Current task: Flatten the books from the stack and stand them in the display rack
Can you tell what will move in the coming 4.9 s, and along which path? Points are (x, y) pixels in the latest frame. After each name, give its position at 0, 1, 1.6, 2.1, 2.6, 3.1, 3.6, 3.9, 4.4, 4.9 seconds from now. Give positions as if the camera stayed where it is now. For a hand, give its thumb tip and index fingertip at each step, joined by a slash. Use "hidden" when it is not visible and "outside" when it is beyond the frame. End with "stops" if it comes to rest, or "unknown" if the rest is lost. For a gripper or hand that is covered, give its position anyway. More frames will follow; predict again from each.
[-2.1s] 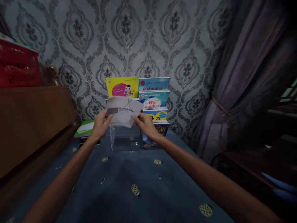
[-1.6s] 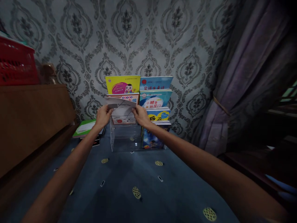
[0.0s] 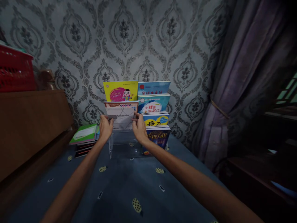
green picture puzzle book: (84, 133) (84, 133) (84, 133) (84, 133) (85, 133) (86, 133) (88, 135) (89, 138) (87, 146) (87, 183)
left hand: (112, 119)/(108, 117) (113, 120)/(109, 118) (112, 121)/(108, 117) (108, 128)/(104, 124) (91, 144)/(88, 135) (93, 140)/(90, 139) (91, 142)/(90, 140) (85, 153)/(90, 142) (82, 160)/(89, 150) (81, 189)/(85, 178)
right hand: (134, 122)/(133, 113) (134, 122)/(131, 116) (135, 124)/(132, 115) (136, 128)/(134, 119) (131, 177)/(124, 170) (130, 177)/(123, 173) (130, 178)/(123, 175) stops

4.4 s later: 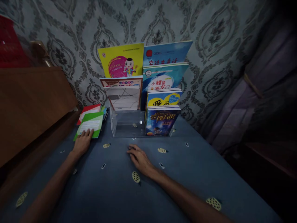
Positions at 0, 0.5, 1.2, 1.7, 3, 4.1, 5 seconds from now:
green picture puzzle book: (90, 126) (92, 156) (96, 167) (117, 172) (131, 175) stops
left hand: (87, 137)/(94, 129) (87, 161)/(91, 152) (96, 152)/(96, 144) (114, 156)/(112, 146) (128, 154)/(129, 146) (131, 156)/(132, 145) (145, 160)/(147, 147)
right hand: (131, 155)/(125, 152) (131, 155)/(125, 153) (131, 155)/(125, 153) (132, 154)/(127, 152) (131, 160)/(128, 149) (144, 146)/(140, 140) (148, 139)/(142, 139)

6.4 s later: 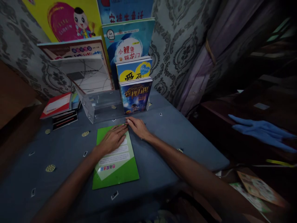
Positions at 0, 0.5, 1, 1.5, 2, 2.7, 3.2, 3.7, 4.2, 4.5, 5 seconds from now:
left hand: (125, 135)/(129, 129) (127, 142)/(134, 136) (121, 136)/(122, 129) (105, 137)/(106, 130) (125, 141)/(129, 132) (131, 167)/(138, 153) (134, 193)/(144, 176) (118, 157)/(123, 143) (100, 144)/(103, 134) (96, 165)/(102, 152) (95, 190)/(102, 176)
right hand: (127, 120)/(123, 118) (127, 120)/(123, 119) (126, 120)/(123, 119) (127, 120)/(123, 120) (126, 120)/(123, 121) (126, 120)/(123, 121) (126, 120)/(123, 121) (127, 121)/(123, 120) (123, 130)/(121, 128) (122, 132)/(120, 129) (123, 133)/(121, 132)

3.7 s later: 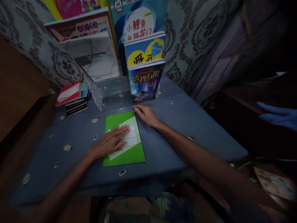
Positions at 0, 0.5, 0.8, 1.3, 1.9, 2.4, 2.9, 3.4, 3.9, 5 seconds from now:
left hand: (126, 142)/(131, 129) (109, 129)/(112, 120) (105, 147)/(111, 136) (106, 167)/(112, 156) (109, 163)/(114, 153) (109, 163)/(113, 152) (110, 137)/(112, 128) (112, 126)/(112, 116) (121, 150)/(123, 127) (136, 177)/(145, 150)
right hand: (135, 108)/(131, 108) (131, 117)/(128, 116) (130, 119)/(128, 117) (131, 120)/(129, 119) (100, 137)/(99, 128) (119, 122)/(122, 111) (124, 122)/(125, 112) (124, 121)/(126, 112) (124, 121)/(126, 112) (126, 120)/(126, 113)

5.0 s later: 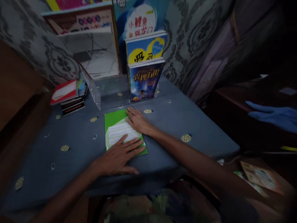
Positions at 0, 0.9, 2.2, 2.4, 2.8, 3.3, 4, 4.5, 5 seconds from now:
green picture puzzle book: (123, 132) (123, 134) (122, 133) (122, 133) (123, 133) (122, 134) (127, 146) (117, 165) (121, 129)
left hand: (138, 175)/(146, 148) (117, 121)/(116, 112) (117, 122)/(116, 113) (117, 121)/(116, 113) (116, 122)/(115, 113) (116, 122)/(115, 113) (119, 132)/(119, 122) (116, 137)/(122, 133) (102, 126)/(109, 139)
right hand: (126, 118)/(125, 111) (120, 122)/(113, 117) (117, 164)/(111, 147) (108, 180)/(100, 163) (115, 183)/(105, 163) (125, 175)/(117, 154) (147, 174)/(133, 166) (142, 164)/(132, 156) (132, 111)/(139, 121)

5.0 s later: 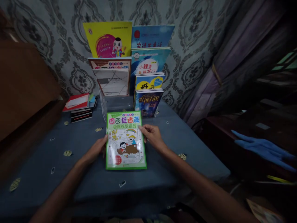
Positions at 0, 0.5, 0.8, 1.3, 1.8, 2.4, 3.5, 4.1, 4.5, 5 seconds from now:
green picture puzzle book: (125, 140) (124, 148) (124, 149) (124, 149) (125, 150) (124, 149) (126, 146) (126, 147) (125, 147) (117, 147)
left hand: (109, 134)/(112, 149) (111, 137)/(110, 139) (113, 134)/(113, 129) (112, 132)/(113, 128) (112, 132)/(113, 128) (119, 137)/(117, 127) (144, 170)/(149, 154) (147, 192)/(154, 168) (139, 184)/(140, 157) (118, 149)/(116, 140)
right hand: (137, 125)/(141, 135) (138, 134)/(138, 138) (138, 133)/(137, 136) (118, 136)/(115, 131) (129, 131)/(126, 127) (134, 124)/(129, 123) (134, 122)/(129, 123) (134, 124)/(128, 123) (133, 125)/(128, 124) (135, 124)/(133, 130)

